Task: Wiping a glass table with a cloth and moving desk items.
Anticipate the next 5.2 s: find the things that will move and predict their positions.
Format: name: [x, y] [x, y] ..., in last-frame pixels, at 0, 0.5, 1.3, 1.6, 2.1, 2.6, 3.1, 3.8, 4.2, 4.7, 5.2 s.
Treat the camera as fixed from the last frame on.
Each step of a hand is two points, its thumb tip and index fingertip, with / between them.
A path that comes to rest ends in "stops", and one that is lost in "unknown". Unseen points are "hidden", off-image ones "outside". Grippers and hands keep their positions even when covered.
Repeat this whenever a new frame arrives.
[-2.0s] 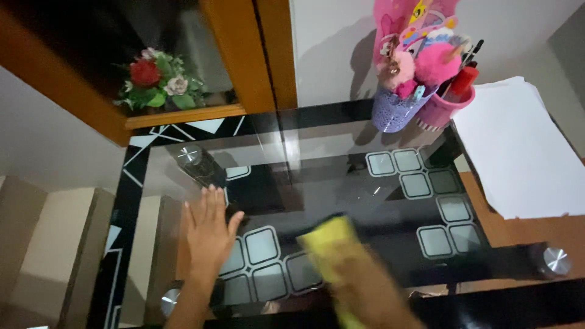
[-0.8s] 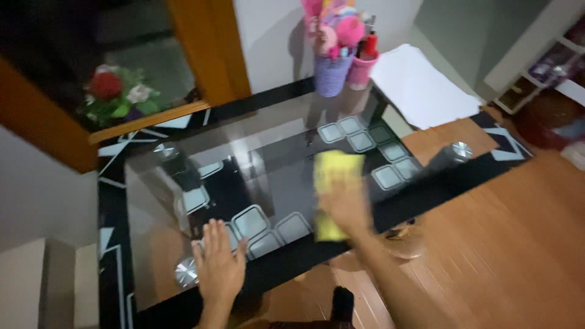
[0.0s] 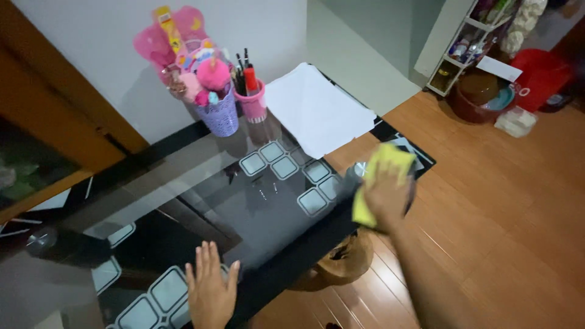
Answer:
yellow cleaning cloth: [382, 185] [381, 183] [224, 184] outside [180, 188] [127, 287] [54, 233] [165, 190] [172, 248] [206, 204] [247, 157]
left hand: [236, 262]/[209, 244] [232, 264]/[207, 246] [172, 299]/[156, 282] [60, 328]/[32, 319] outside outside outside [43, 323]/[6, 316] [129, 235]/[102, 226] [204, 133]/[159, 114] [221, 101]/[181, 88]
right hand: [363, 180]/[381, 159] [374, 182]/[376, 173] [203, 192]/[206, 166] outside [164, 194]/[170, 172] [136, 304]/[119, 283] [40, 253]/[48, 233] [146, 196]/[150, 176] [179, 267]/[162, 247] [192, 211]/[186, 192] [234, 164]/[231, 140]

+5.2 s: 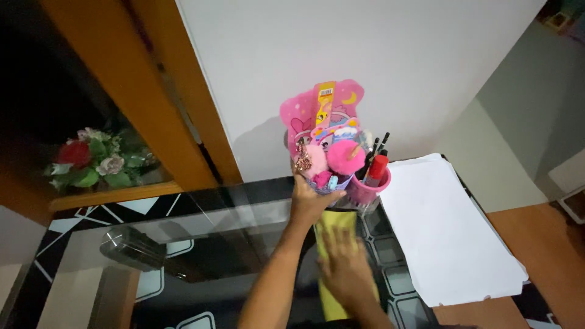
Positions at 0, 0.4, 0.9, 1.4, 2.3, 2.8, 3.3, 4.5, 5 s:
yellow cleaning cloth: [342, 260] [340, 271] [176, 285] [132, 279] [186, 307] [282, 249] [200, 254] [347, 275] [219, 251]
purple basket filled with pink toys and stationery: [325, 164] [264, 193] [113, 245] outside [68, 211] stops
pink cup with pens: [367, 186] [367, 186] [367, 186] [367, 186] [367, 186] [367, 186] [367, 186] [335, 190] [201, 236]
left hand: [343, 193]/[305, 159] [282, 224]/[245, 188] [143, 282]/[109, 249] [20, 263]/outside [100, 241]/[68, 211] [113, 254]/[70, 240] [186, 276]/[173, 251] [347, 198]/[322, 161] [215, 246]/[182, 213]
right hand: [323, 260]/[331, 231] [337, 267]/[335, 263] [186, 237]/[178, 241] [115, 304]/[112, 276] outside/[166, 319] [265, 250]/[275, 227] [186, 275]/[183, 245] [348, 284]/[344, 277] [226, 221]/[219, 205]

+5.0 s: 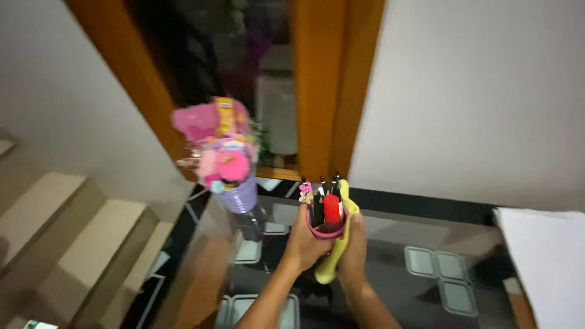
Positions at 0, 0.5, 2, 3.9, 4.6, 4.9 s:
yellow cleaning cloth: [340, 239] [312, 267] [451, 293] [296, 295] [354, 304] outside
pink cup with pens: [326, 221] [271, 214] [276, 197] stops
left hand: [342, 233]/[318, 197] [280, 223]/[265, 184] [275, 235]/[248, 210] outside/[242, 303] outside/[247, 301] outside/[243, 300]
right hand: [357, 215]/[346, 200] [320, 244]/[310, 240] [426, 299]/[433, 268] [319, 308]/[315, 287] [344, 308]/[352, 293] outside

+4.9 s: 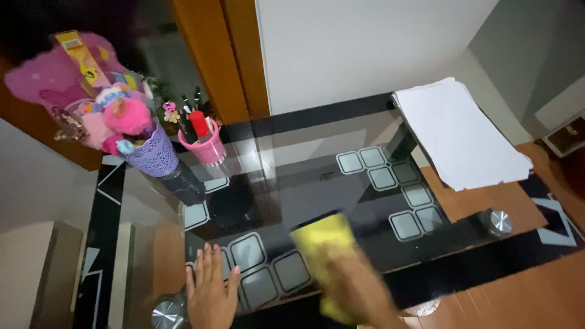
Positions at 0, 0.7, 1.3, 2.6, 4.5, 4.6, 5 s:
yellow cleaning cloth: [329, 260] [334, 219] [280, 147] [278, 201] [235, 256] [245, 271] [370, 201]
left hand: [235, 267]/[213, 246] [268, 197]/[245, 181] [263, 195]/[238, 182] [140, 272]/[114, 259] [209, 231]/[192, 211] stops
right hand: [333, 281]/[329, 258] [332, 249]/[317, 223] [264, 164]/[265, 141] [262, 204]/[262, 185] [264, 249]/[245, 235] [253, 283]/[242, 261] [352, 203]/[362, 187]

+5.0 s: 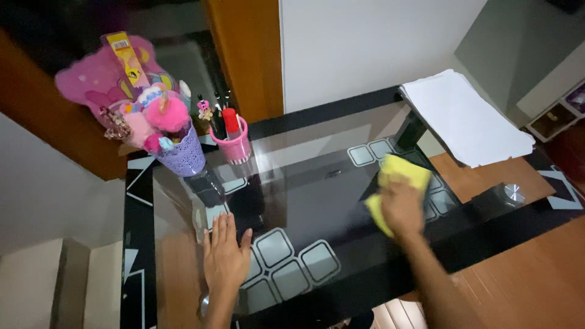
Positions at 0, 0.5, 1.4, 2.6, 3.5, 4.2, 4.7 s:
yellow cleaning cloth: [399, 192] [384, 244] [419, 193] [323, 204] [357, 181] [334, 204] [321, 165]
left hand: [248, 231]/[227, 213] [249, 231]/[228, 214] [251, 234]/[228, 216] [298, 185]/[277, 169] [311, 176]/[291, 161] [305, 177]/[284, 162] [188, 266]/[166, 252]
right hand: [381, 195]/[388, 180] [375, 245]/[376, 226] [391, 192]/[401, 177] [322, 216]/[311, 192] [355, 198]/[342, 174] [333, 217]/[317, 197] [306, 175]/[311, 159]

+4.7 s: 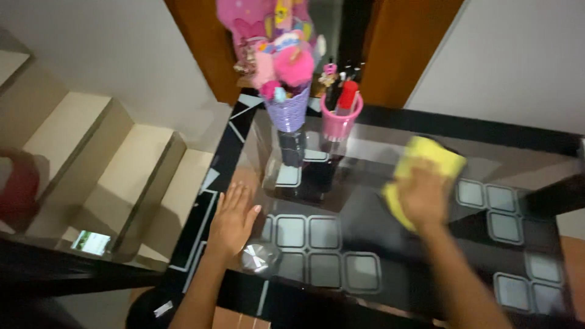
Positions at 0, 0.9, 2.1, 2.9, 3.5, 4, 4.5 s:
yellow cleaning cloth: [423, 181] [244, 183] [406, 256] [472, 303] [393, 288] [459, 197] [545, 202]
left hand: [258, 206]/[247, 184] [224, 190]/[219, 171] [265, 194]/[256, 171] [301, 200]/[293, 175] [359, 202]/[352, 174] [385, 194]/[373, 169] [421, 179]/[406, 153]
right hand: [400, 182]/[415, 169] [227, 200]/[229, 170] [378, 256]/[392, 238] [441, 290]/[462, 270] [371, 291]/[385, 262] [444, 198]/[454, 188] [514, 198]/[528, 172]

